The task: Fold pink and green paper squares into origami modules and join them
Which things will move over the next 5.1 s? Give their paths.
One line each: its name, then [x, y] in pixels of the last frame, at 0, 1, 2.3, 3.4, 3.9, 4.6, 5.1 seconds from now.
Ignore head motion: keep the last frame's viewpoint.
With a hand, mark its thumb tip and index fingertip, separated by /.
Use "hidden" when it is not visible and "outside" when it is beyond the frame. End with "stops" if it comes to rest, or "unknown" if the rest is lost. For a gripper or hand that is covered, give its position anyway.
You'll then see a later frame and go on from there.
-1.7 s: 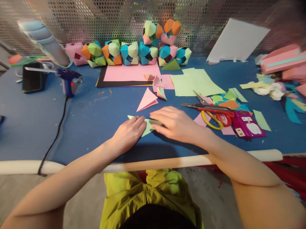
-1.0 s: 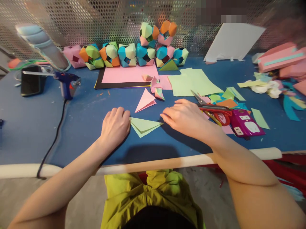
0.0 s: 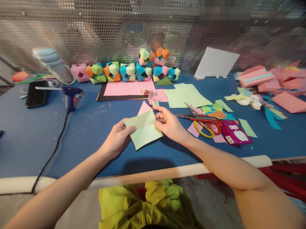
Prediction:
light green origami paper square: [144, 129] [145, 128] [145, 129] [144, 134] [144, 134] [144, 139] [145, 139]
left hand: [138, 127]/[138, 123] [127, 119]/[127, 120] [122, 111]/[127, 114] [138, 135]/[144, 124] [134, 135]/[143, 128] [133, 137]/[138, 136] [133, 139]/[141, 135]
right hand: [155, 123]/[152, 108] [150, 125]/[149, 115] [150, 126]/[148, 117] [150, 129]/[148, 129] [150, 131]/[141, 127] [150, 130]/[141, 132] [153, 130]/[149, 129]

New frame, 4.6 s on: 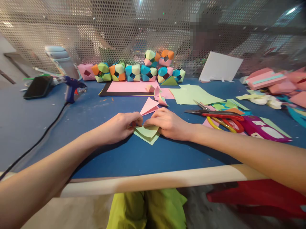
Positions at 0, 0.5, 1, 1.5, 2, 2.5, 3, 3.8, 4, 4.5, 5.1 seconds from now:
light green origami paper square: [148, 133] [149, 133] [146, 113] [153, 121] [152, 126] [151, 128] [151, 131] [149, 114] [150, 119] [150, 123] [152, 125]
right hand: [155, 123]/[145, 126] [159, 122]/[154, 122] [157, 113]/[159, 101] [161, 121]/[155, 112] [164, 125]/[151, 117] [162, 124]/[148, 118] [166, 121]/[159, 124] [161, 114]/[161, 103] [160, 119]/[158, 108] [158, 117]/[156, 109] [158, 116]/[157, 111]

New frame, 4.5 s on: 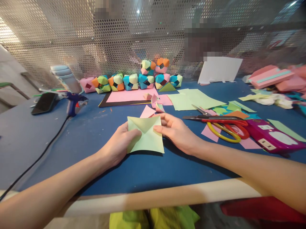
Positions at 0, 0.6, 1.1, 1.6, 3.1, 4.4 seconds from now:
light green origami paper square: [146, 134] [148, 137] [151, 140] [149, 140] [150, 145] [154, 147]
left hand: [144, 134]/[148, 124] [146, 136]/[148, 130] [150, 135]/[152, 134] [150, 135]/[151, 135] [150, 134]/[149, 137] [145, 145]/[151, 145]
right hand: [153, 128]/[151, 120] [153, 127]/[152, 122] [151, 129]/[154, 122] [151, 135]/[152, 132] [152, 136]/[150, 135] [161, 138]/[154, 142]

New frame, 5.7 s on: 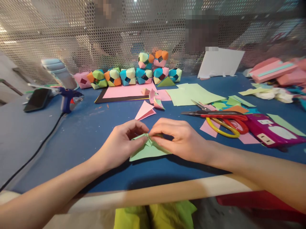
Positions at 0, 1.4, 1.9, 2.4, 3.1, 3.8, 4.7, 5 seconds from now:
light green origami paper square: [149, 148] [151, 141] [151, 145] [151, 147] [149, 145] [146, 144] [146, 137] [153, 133]
left hand: [150, 137]/[149, 135] [150, 137]/[151, 133] [150, 135]/[152, 133] [148, 137]/[150, 139] [142, 136]/[145, 140] [144, 138]/[149, 139] [142, 131]/[139, 132] [149, 134]/[149, 128]
right hand: [153, 138]/[150, 139] [152, 132]/[155, 137] [153, 134]/[156, 140] [152, 137]/[153, 141] [152, 136]/[148, 138] [155, 130]/[153, 139] [153, 132]/[150, 125] [158, 126]/[155, 123]

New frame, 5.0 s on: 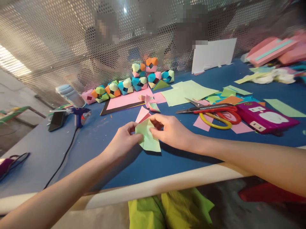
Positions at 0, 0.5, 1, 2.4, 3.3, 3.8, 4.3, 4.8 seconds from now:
light green origami paper square: [148, 136] [151, 133] [152, 137] [151, 137] [153, 138] [152, 138] [151, 136] [155, 138]
left hand: [145, 137]/[144, 132] [150, 134]/[151, 129] [153, 132]/[154, 132] [153, 130]/[154, 130] [154, 133]/[156, 133] [153, 133]/[155, 132] [152, 129]/[150, 130] [158, 136]/[150, 132]
right hand: [151, 129]/[149, 127] [154, 126]/[150, 123] [153, 128]/[148, 132] [147, 125]/[150, 130] [153, 127]/[149, 130] [151, 129]/[147, 133] [147, 131]/[146, 127] [151, 132]/[153, 134]

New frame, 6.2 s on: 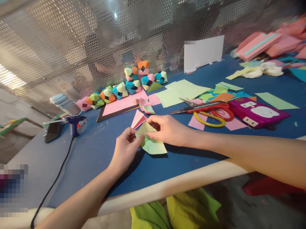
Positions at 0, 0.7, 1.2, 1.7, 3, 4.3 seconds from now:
left hand: [144, 134]/[140, 138] [141, 133]/[138, 138] [142, 135]/[140, 138] [143, 135]/[143, 134] [138, 130]/[137, 135] [138, 131]/[140, 137]
right hand: [148, 134]/[149, 133] [151, 135]/[137, 135] [143, 134]/[138, 133] [145, 131]/[147, 136] [149, 133]/[140, 134] [147, 129]/[147, 135]

